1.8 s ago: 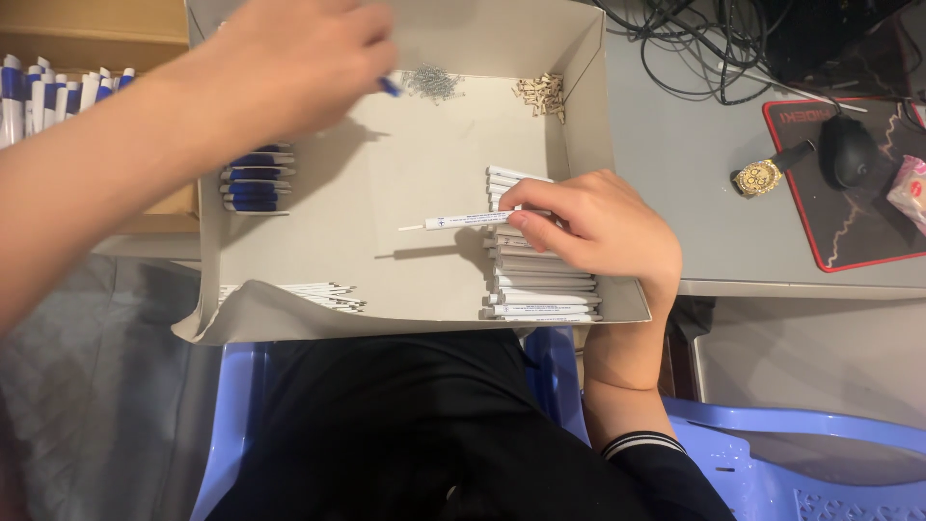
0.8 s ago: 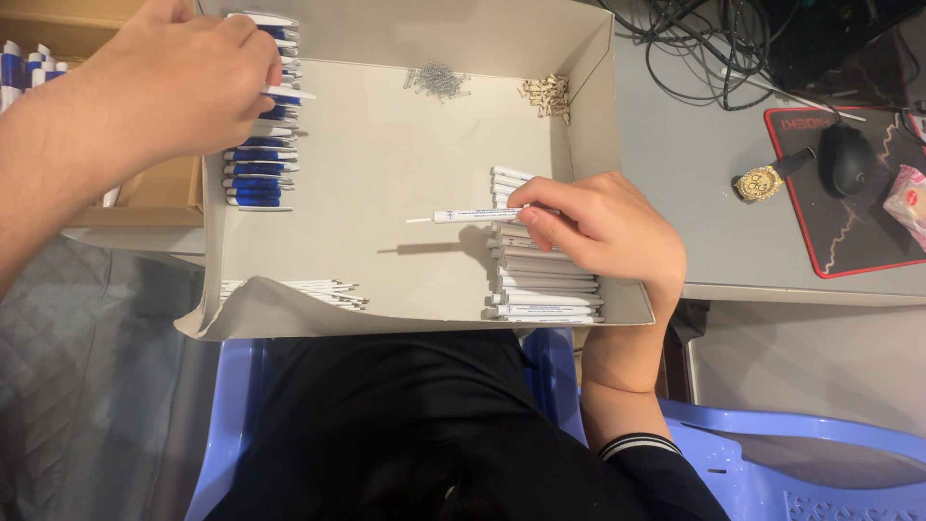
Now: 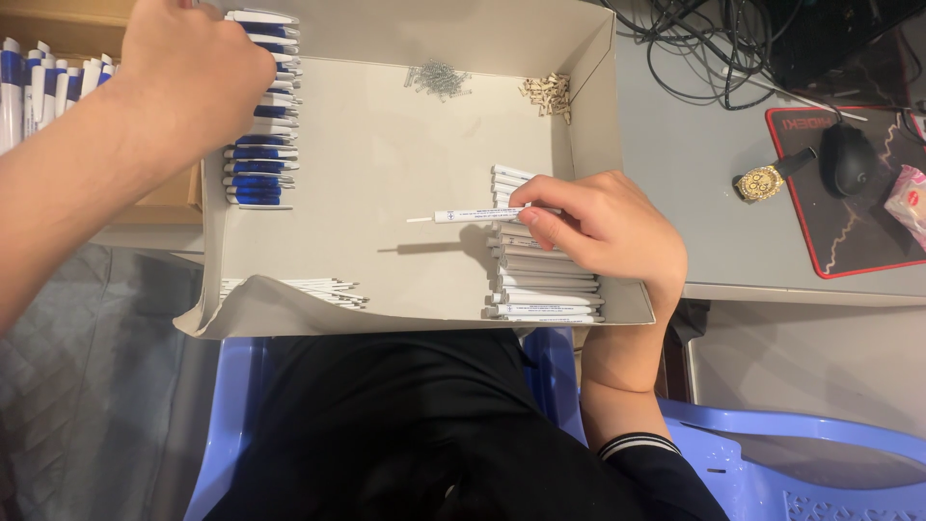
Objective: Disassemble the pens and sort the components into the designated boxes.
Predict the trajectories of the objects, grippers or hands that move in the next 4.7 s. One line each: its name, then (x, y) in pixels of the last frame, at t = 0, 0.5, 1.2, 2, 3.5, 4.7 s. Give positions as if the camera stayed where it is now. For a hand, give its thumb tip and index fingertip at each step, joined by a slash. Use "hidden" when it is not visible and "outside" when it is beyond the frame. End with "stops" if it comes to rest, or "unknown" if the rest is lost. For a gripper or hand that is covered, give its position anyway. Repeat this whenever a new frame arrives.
white printed pen barrel: (489, 214) (491, 215) (491, 209) (551, 221) stops
thin white ink refill: (420, 220) (421, 220) (431, 210) (490, 228) (439, 224) hidden
left hand: (197, 89)/(210, 110) (198, 81)/(216, 97) (426, 211)/(422, 208) (473, 232)/(471, 236) (361, 225)/(398, 221) (254, 246)/(252, 256)
right hand: (528, 212)/(520, 215) (530, 212)/(521, 216) (527, 212)/(520, 211) (515, 235)/(514, 218) (521, 222)/(510, 225) (518, 221)/(504, 218)

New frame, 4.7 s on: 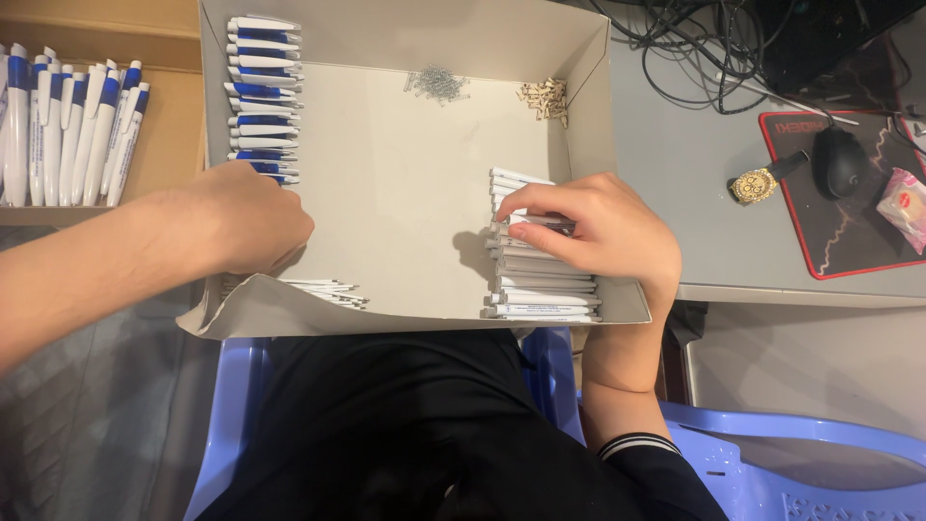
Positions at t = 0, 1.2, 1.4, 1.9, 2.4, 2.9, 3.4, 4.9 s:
white printed pen barrel: (544, 220) (529, 228) (529, 227) (526, 229) (526, 229) (527, 228) (527, 227) (538, 237)
left hand: (254, 249)/(252, 259) (471, 245)/(484, 241) (469, 242)/(482, 239) (462, 242)/(469, 251) (459, 236)/(464, 247) (423, 139)/(431, 151) (401, 63)/(401, 70) (61, 92)/(74, 57)
right hand: (515, 224)/(501, 221) (519, 238)/(510, 223) (519, 235)/(512, 224) (513, 231)/(504, 229) (513, 232)/(502, 230) (515, 230)/(510, 232) (518, 229)/(510, 229) (530, 242)/(524, 238)

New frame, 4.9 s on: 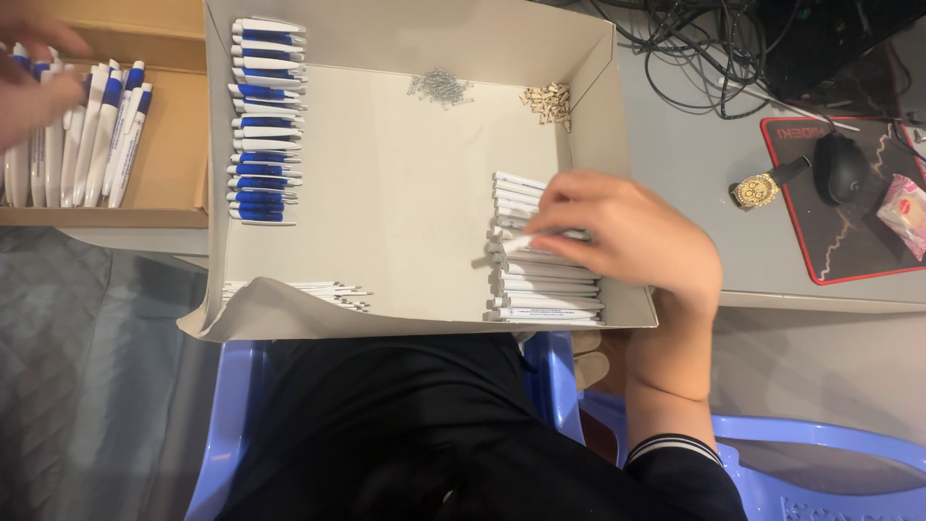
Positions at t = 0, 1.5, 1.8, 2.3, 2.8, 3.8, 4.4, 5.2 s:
white printed pen barrel: hidden hidden (430, 180) (484, 202) (470, 208) (476, 210) stops
blue pen top with white clip: hidden hidden (335, 152) (400, 198) (391, 206) (402, 216) (401, 221) (403, 213)
left hand: (66, 87)/(79, 52) outside/(58, 48) (396, 191)/(396, 163) (414, 227)/(426, 194) (378, 226)/(387, 191) (397, 230)/(403, 216) (396, 231)/(402, 231) (396, 229)/(403, 213)
right hand: (536, 241)/(530, 237) (540, 248)/(537, 244) (512, 240)/(499, 204) (527, 212)/(526, 231) (530, 205)/(542, 246) (533, 198)/(561, 233) (533, 199)/(549, 229) (534, 195)/(549, 234)

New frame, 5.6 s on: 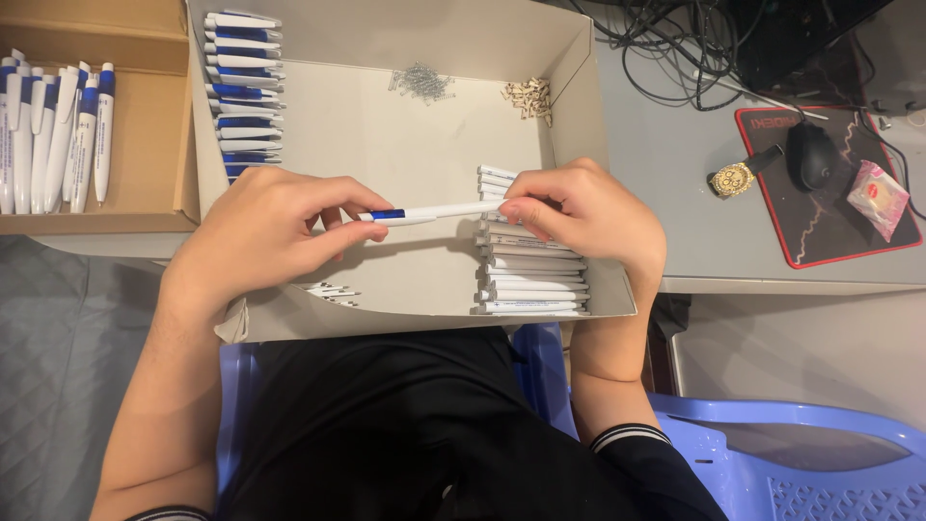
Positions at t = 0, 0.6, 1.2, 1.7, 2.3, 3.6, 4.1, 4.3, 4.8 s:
left hand: (379, 230)/(384, 219) (375, 218)/(383, 230) (374, 215)/(376, 242) (379, 225)/(381, 206) (377, 223)/(380, 209) (373, 215)/(378, 231) (380, 222)/(384, 217) (384, 234)/(388, 203) (379, 223)/(385, 219)
right hand: (508, 205)/(521, 226) (502, 209)/(502, 215) (500, 217)/(503, 213) (511, 196)/(518, 228) (515, 199)/(515, 224) (501, 215)/(507, 214) (504, 210)/(508, 213) (512, 197)/(511, 224) (509, 204)/(511, 223)

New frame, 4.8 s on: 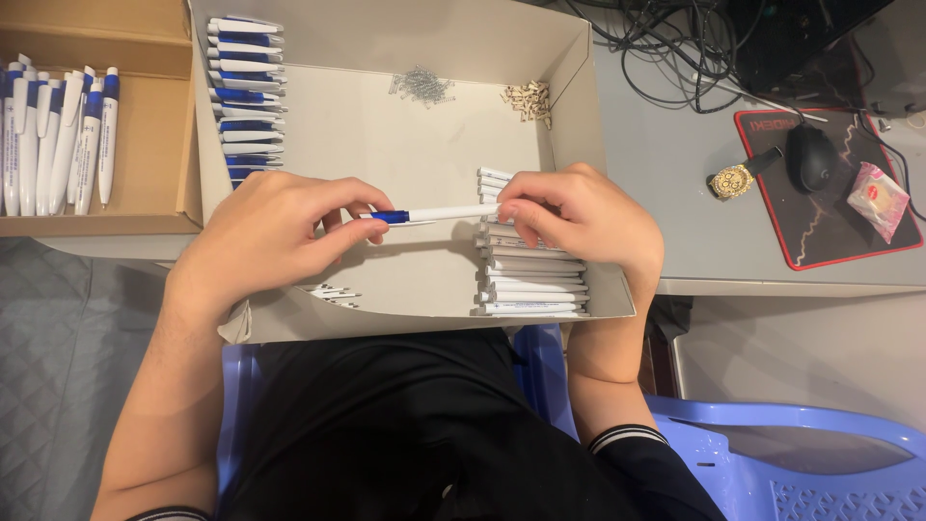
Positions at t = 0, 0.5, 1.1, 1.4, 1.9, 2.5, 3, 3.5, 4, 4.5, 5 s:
left hand: (379, 225)/(384, 220) (374, 218)/(384, 226) (374, 217)/(378, 240) (383, 239)/(392, 208) (377, 223)/(387, 224) (377, 222)/(382, 238) (383, 230)/(387, 231) (379, 230)/(385, 208) (376, 221)/(383, 223) (375, 219)/(380, 234) (378, 222)/(386, 230)

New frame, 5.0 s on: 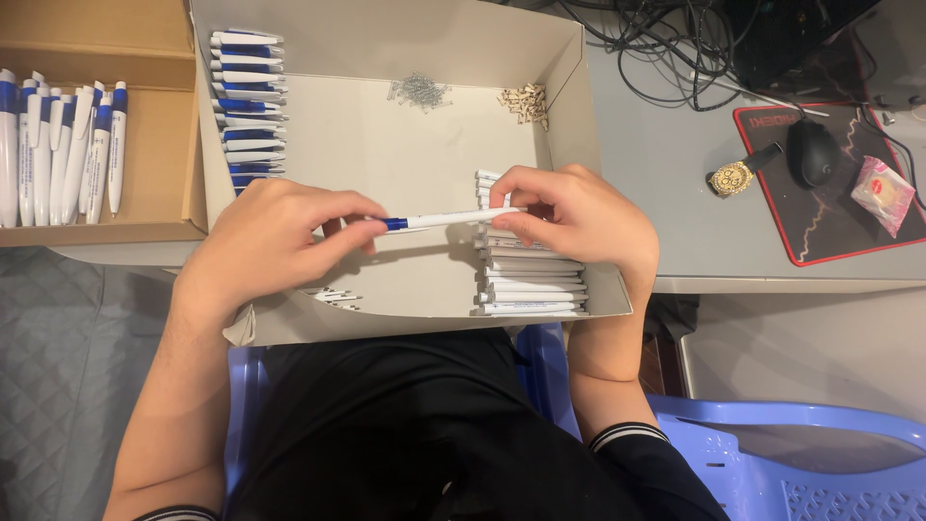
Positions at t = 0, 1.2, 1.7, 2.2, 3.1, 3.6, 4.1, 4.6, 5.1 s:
white printed pen barrel: (463, 217) (465, 218) (465, 197) (461, 206) (466, 215) stops
blue pen top with white clip: (389, 224) (390, 226) (373, 193) (355, 130) (537, 72) (470, 57) (269, 58) (271, 44) (272, 45)
left hand: (377, 225)/(385, 233) (367, 215)/(362, 259) (353, 192)/(360, 214) (339, 140)/(340, 115) (489, 58)/(518, 56) (417, 40)/(446, 33) (231, 59)/(244, 55) (182, 66)/(197, 83) (185, 78)/(205, 91)

